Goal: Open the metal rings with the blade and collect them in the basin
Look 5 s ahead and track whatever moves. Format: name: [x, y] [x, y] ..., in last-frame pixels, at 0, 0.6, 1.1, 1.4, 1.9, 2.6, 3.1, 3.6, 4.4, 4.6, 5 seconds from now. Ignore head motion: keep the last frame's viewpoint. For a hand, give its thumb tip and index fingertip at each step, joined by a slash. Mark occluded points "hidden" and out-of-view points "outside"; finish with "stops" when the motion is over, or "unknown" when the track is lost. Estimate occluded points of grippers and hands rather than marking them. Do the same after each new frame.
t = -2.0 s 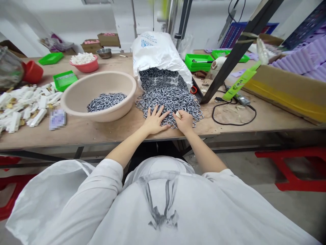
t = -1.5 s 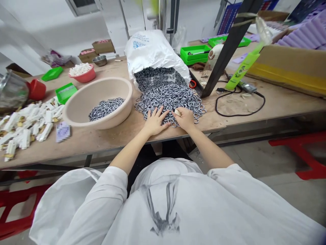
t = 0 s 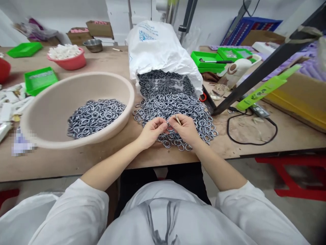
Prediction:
small blade with cream handle: [178, 120] [175, 121] [171, 125] [169, 127] [169, 127] [172, 125] [180, 112] [178, 116] [180, 137] [175, 137] [170, 138]
silver-grey ring: [168, 122] [170, 126] [170, 129] [167, 127] [166, 127] [167, 129] [162, 128] [155, 129] hidden hidden hidden
silver-grey ring: hidden hidden hidden hidden hidden hidden hidden hidden [173, 136] [169, 134] [166, 132]
left hand: [171, 125]/[168, 127] [172, 130]/[170, 132] [171, 129]/[169, 132] [170, 129]/[167, 132] [168, 128]/[166, 131] [170, 132]/[169, 134] [162, 124]/[166, 122] [161, 119]/[162, 126] [174, 133]/[168, 143] [174, 131]/[167, 142] [169, 127]/[164, 140]
right hand: [168, 121]/[170, 125] [169, 121]/[168, 127] [174, 120]/[176, 130] [168, 127]/[178, 135] [168, 128]/[179, 135] [166, 126]/[172, 129] [177, 114]/[179, 115] [176, 118]/[177, 119] [172, 136]/[170, 133] [169, 136]/[169, 132] [168, 140]/[170, 145]

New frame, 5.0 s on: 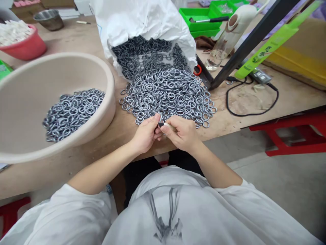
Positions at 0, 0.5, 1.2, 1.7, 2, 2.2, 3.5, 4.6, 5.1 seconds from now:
small blade with cream handle: [165, 125] [178, 114] [176, 114] [174, 108] [163, 121] [162, 121] [170, 119] [167, 128] [172, 118]
silver-grey ring: hidden hidden hidden hidden hidden hidden [164, 117] [154, 113] hidden
left hand: [161, 111]/[158, 127] [164, 114]/[160, 127] [164, 114]/[162, 120] [163, 113]/[158, 123] [161, 112]/[156, 122] [162, 113]/[157, 121] [165, 116]/[160, 125] [156, 108]/[159, 108] [168, 120]/[163, 127]
right hand: [162, 127]/[166, 132] [171, 115]/[174, 118] [166, 112]/[172, 121] [163, 111]/[166, 116] [159, 123]/[163, 126] [158, 125]/[164, 127] [161, 122]/[162, 114] [166, 129]/[168, 132] [161, 119]/[164, 118]

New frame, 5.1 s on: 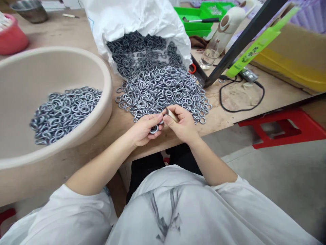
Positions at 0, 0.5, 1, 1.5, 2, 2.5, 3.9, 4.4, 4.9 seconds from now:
small blade with cream handle: [172, 115] [171, 116] [164, 119] [164, 111] [174, 106] [165, 113] [164, 128] [172, 111] [176, 106]
silver-grey ring: [163, 114] [160, 116] [159, 114] [151, 107] hidden hidden hidden hidden hidden
silver-grey ring: hidden hidden hidden hidden [164, 109] [157, 115] [149, 108] hidden hidden
left hand: [168, 116]/[162, 124] [166, 110]/[160, 122] [165, 110]/[158, 120] [155, 103]/[156, 106] [162, 109]/[159, 114] [167, 113]/[160, 120] [152, 108]/[154, 104] [167, 114]/[165, 125] [166, 114]/[160, 122]
right hand: [161, 116]/[163, 115] [160, 119]/[168, 121] [158, 121]/[165, 127] [161, 114]/[162, 112] [165, 105]/[166, 113] [159, 113]/[158, 109] [162, 129]/[163, 129] [164, 109]/[164, 116] [166, 107]/[166, 115]

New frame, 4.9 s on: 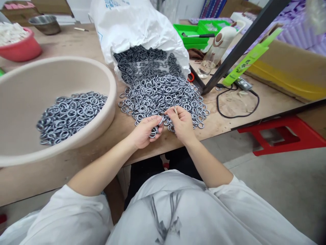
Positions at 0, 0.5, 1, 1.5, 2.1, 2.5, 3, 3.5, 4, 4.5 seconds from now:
small blade with cream handle: [176, 111] [166, 123] [166, 119] [174, 115] [168, 125] [175, 120] [171, 121] [178, 114] [166, 106] [163, 126]
silver-grey ring: [161, 120] [161, 119] [151, 111] hidden hidden hidden hidden hidden hidden hidden
silver-grey ring: hidden hidden hidden [165, 120] [160, 121] [164, 126] [151, 117] hidden hidden hidden
left hand: [166, 118]/[160, 125] [166, 118]/[159, 124] [153, 110]/[154, 109] [168, 119]/[162, 122] [166, 122]/[162, 124] [169, 127]/[163, 129] [153, 116]/[154, 113] [164, 115]/[159, 119] [160, 111]/[156, 115] [148, 118]/[144, 126]
right hand: [166, 111]/[166, 119] [161, 125]/[163, 132] [163, 121]/[165, 119] [166, 113]/[166, 120] [162, 126]/[168, 131] [166, 120]/[174, 127] [168, 123]/[169, 123] [169, 113]/[171, 119] [157, 107]/[161, 113] [158, 126]/[160, 128]

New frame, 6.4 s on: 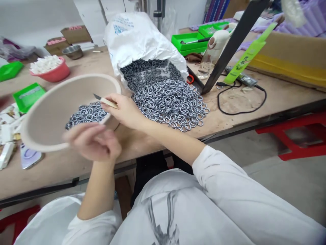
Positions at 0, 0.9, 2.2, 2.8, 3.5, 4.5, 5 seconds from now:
small blade with cream handle: [106, 101] [162, 112] [160, 116] [152, 126] [153, 135] [155, 122] [156, 130]
silver-grey ring: hidden [154, 114] [141, 118] [133, 140] hidden hidden hidden
silver-grey ring: hidden hidden hidden [145, 135] [145, 138] [133, 140] hidden
right hand: [100, 104]/[103, 104] [153, 113]/[158, 118] [152, 117]/[158, 120] [144, 130]/[146, 135] [150, 136]/[154, 140] [150, 124]/[151, 125] [147, 132]/[148, 134]

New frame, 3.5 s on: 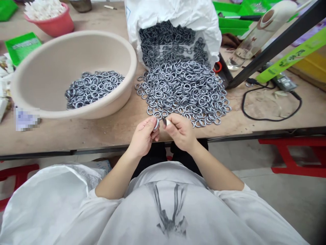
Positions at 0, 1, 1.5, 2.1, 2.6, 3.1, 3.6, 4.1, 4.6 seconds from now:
small blade with cream handle: [167, 122] [167, 109] [170, 118] [171, 120] [168, 117] [166, 115] [166, 122] [160, 128] [161, 114]
silver-grey ring: [156, 125] [141, 124] hidden hidden hidden hidden hidden hidden hidden
silver-grey ring: hidden hidden [161, 122] [158, 123] [164, 139] [138, 128] hidden hidden hidden
silver-grey ring: hidden hidden hidden hidden [156, 122] [157, 122] [156, 122] [157, 122] [147, 122]
left hand: [159, 117]/[156, 129] [143, 111]/[146, 117] [165, 117]/[164, 125] [161, 117]/[157, 130] [162, 129]/[156, 143] [142, 115]/[147, 120] [160, 119]/[156, 129] [160, 117]/[155, 129] [149, 117]/[149, 122]
right hand: [164, 123]/[165, 129] [162, 109]/[162, 112] [159, 119]/[158, 120] [170, 122]/[167, 128] [164, 115]/[168, 125] [158, 117]/[157, 122] [158, 125]/[158, 120] [154, 131]/[165, 135] [159, 117]/[161, 114]

